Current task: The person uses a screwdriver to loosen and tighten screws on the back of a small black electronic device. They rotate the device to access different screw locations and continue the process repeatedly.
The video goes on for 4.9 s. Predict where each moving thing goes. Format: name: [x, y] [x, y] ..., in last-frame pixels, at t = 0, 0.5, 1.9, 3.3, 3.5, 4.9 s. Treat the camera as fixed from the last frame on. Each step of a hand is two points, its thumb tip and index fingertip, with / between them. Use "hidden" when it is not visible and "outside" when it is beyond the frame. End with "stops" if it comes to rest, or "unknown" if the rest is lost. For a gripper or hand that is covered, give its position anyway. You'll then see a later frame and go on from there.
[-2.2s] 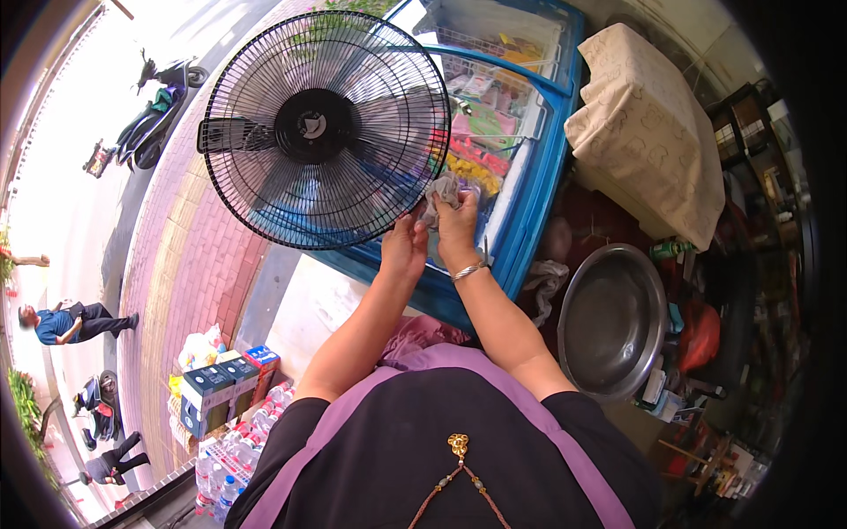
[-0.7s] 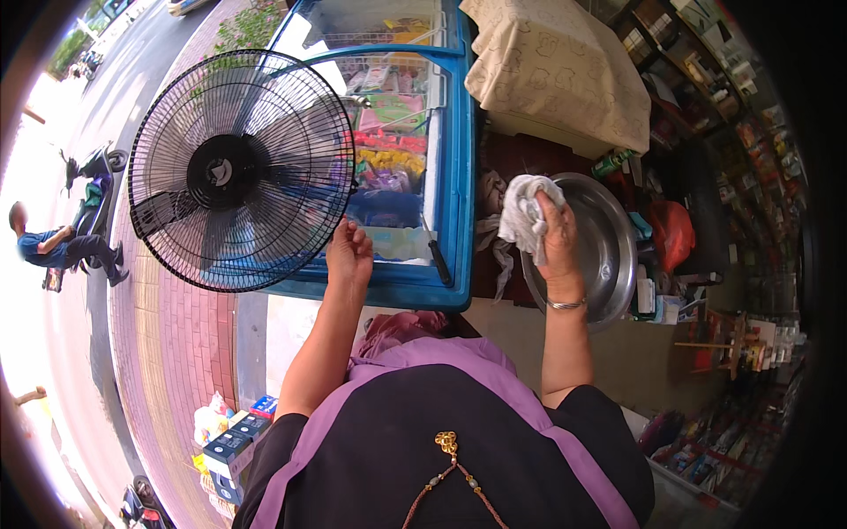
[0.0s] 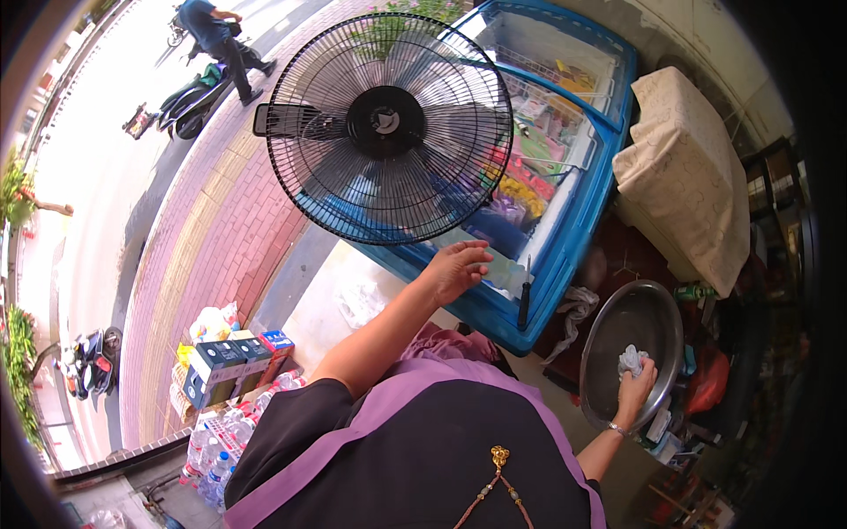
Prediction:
black electric fan: [384, 126] [384, 126] [390, 99] [474, 151] [527, 191] [452, 293]
left hand: [481, 249]/[485, 244] [212, 172]/[225, 159] [246, 85]/[259, 81] [392, 159]/[381, 111] [470, 215]/[462, 190] [304, 300]/[312, 287]
right hand: [629, 375]/[642, 360] [597, 251]/[600, 237] [542, 129]/[523, 119] [602, 143]/[591, 140] [626, 158]/[621, 147] [464, 354]/[511, 293]

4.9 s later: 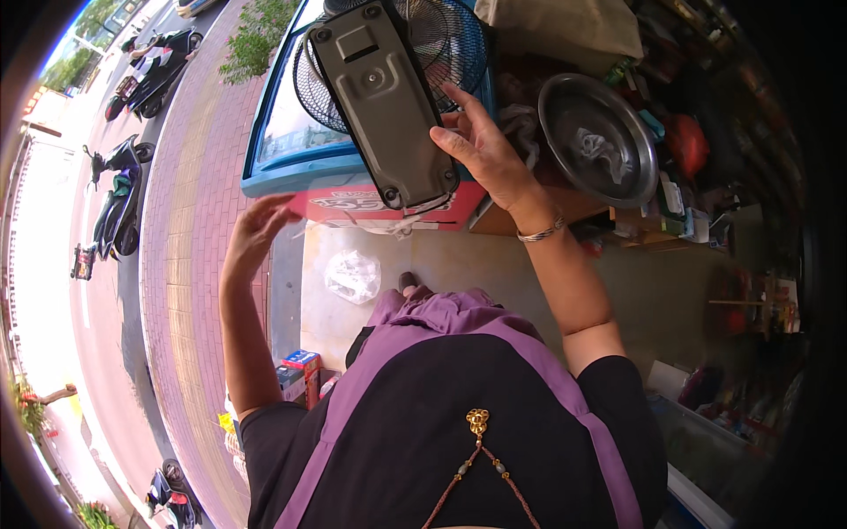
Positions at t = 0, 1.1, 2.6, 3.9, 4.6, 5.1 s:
black electric fan: [384, 93] [395, 73] [387, 87] [386, 87] [401, 90] [389, 82]
black-handled screwdriver: [470, 127] [470, 127] [500, 212] [491, 193] [485, 195] [496, 195]
left hand: [285, 236]/[288, 227] [373, 196]/[366, 174] [450, 184]/[436, 152] [464, 195]/[441, 151] [470, 198]/[449, 165] [463, 190]/[445, 156]
right hand: [427, 134]/[436, 92] [592, 177]/[595, 180] [512, 231]/[522, 210] [506, 200]/[536, 211] [517, 219]/[516, 199] [512, 185]/[507, 215]

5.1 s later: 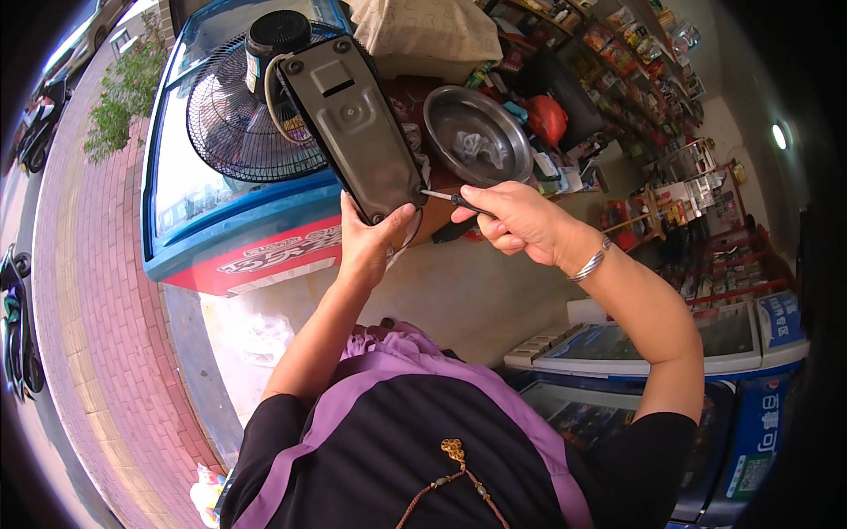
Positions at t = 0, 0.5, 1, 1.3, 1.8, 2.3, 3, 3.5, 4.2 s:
black-handled screwdriver: [457, 200] [444, 204] [448, 201] [452, 197] [448, 207] [439, 196] [441, 199] [453, 194] [444, 201]
right hand: [465, 189]/[459, 215] [463, 224]/[477, 215] [458, 212]/[463, 201] [460, 206]/[470, 218] [455, 218]/[475, 224] [458, 220]/[459, 203] [462, 230]/[465, 228] [459, 201]/[470, 205] [460, 223]/[459, 215]

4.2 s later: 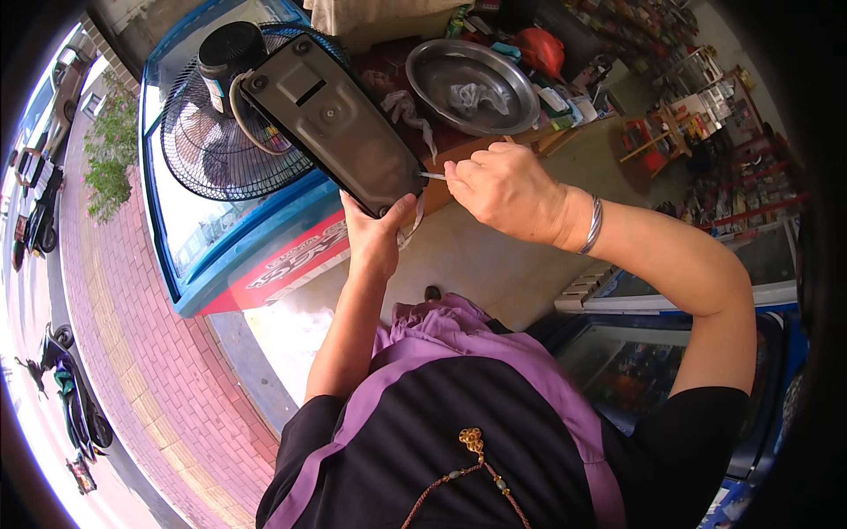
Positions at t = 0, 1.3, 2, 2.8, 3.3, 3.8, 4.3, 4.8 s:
black-handled screwdriver: [439, 176] [454, 166] [445, 167] [467, 160] [458, 155] [450, 163] [438, 159] [456, 157]
left hand: [412, 197]/[371, 170] [369, 177]/[372, 153] [364, 160]/[388, 143] [388, 159]/[396, 137] [367, 152]/[392, 143] [360, 156]/[381, 139] [358, 156]/[378, 137] [353, 154]/[370, 131]
right hand: [468, 191]/[465, 182] [461, 156]/[484, 172] [480, 176]/[469, 162] [477, 169]/[498, 165] [465, 159]/[480, 159] [473, 176]/[484, 170] [467, 170]/[452, 143] [466, 147]/[469, 171]

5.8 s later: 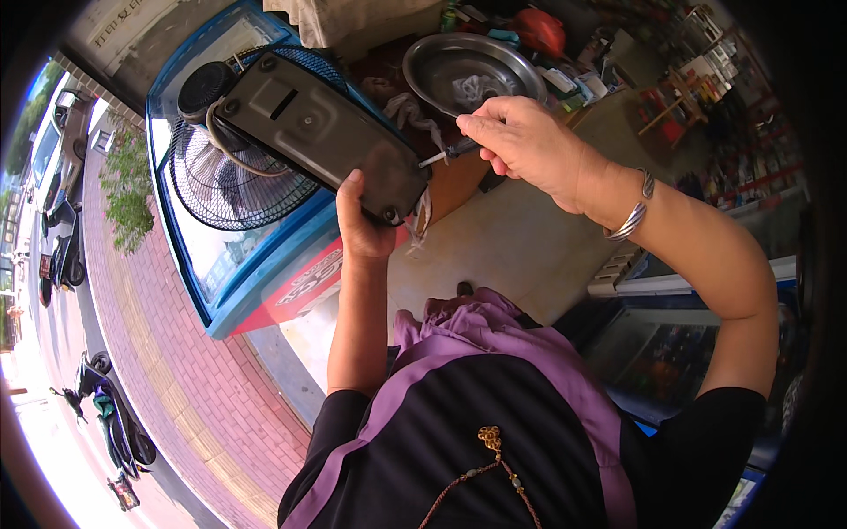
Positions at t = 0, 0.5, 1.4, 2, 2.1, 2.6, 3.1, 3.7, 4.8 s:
black-handled screwdriver: [450, 152] [456, 166] [454, 168] [461, 163] [441, 165] [435, 169] [450, 164] [444, 168] [451, 158]
right hand: [453, 125]/[472, 149] [486, 178]/[501, 169] [474, 176]/[494, 169] [467, 170]/[485, 159] [463, 172]/[489, 166] [477, 177]/[478, 175] [469, 167]/[488, 161] [475, 181]/[472, 168] [469, 155]/[462, 125]

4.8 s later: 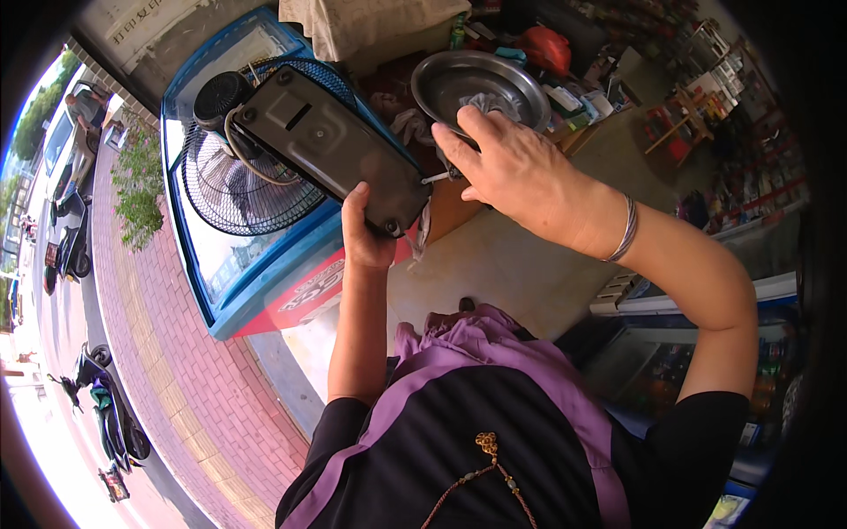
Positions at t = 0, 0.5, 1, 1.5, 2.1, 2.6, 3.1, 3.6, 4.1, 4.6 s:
black electric fan: [307, 145] [306, 147] [304, 149] [303, 149] [301, 151] [303, 152] [295, 163] [298, 154] [302, 159] [295, 167]
black-handled screwdriver: [447, 175] [445, 176] [441, 177] [444, 174] [419, 179] [443, 157] [393, 164] [395, 164] [463, 183] [417, 251]
left hand: [359, 186]/[376, 162] [357, 185]/[376, 162] [360, 185]/[378, 164] [357, 184]/[374, 161] [354, 188]/[380, 168] [335, 198]/[362, 170] [326, 224]/[351, 189] [330, 217]/[358, 181] [312, 223]/[359, 167] [326, 201]/[367, 167]
right hand: [465, 172]/[458, 144] [472, 165]/[466, 161] [468, 171]/[468, 163] [477, 170]/[469, 163] [426, 187]/[431, 170] [451, 164]/[453, 154] [395, 170]/[398, 161] [396, 172]/[400, 164] [483, 188]/[469, 177] [436, 267]/[429, 241]

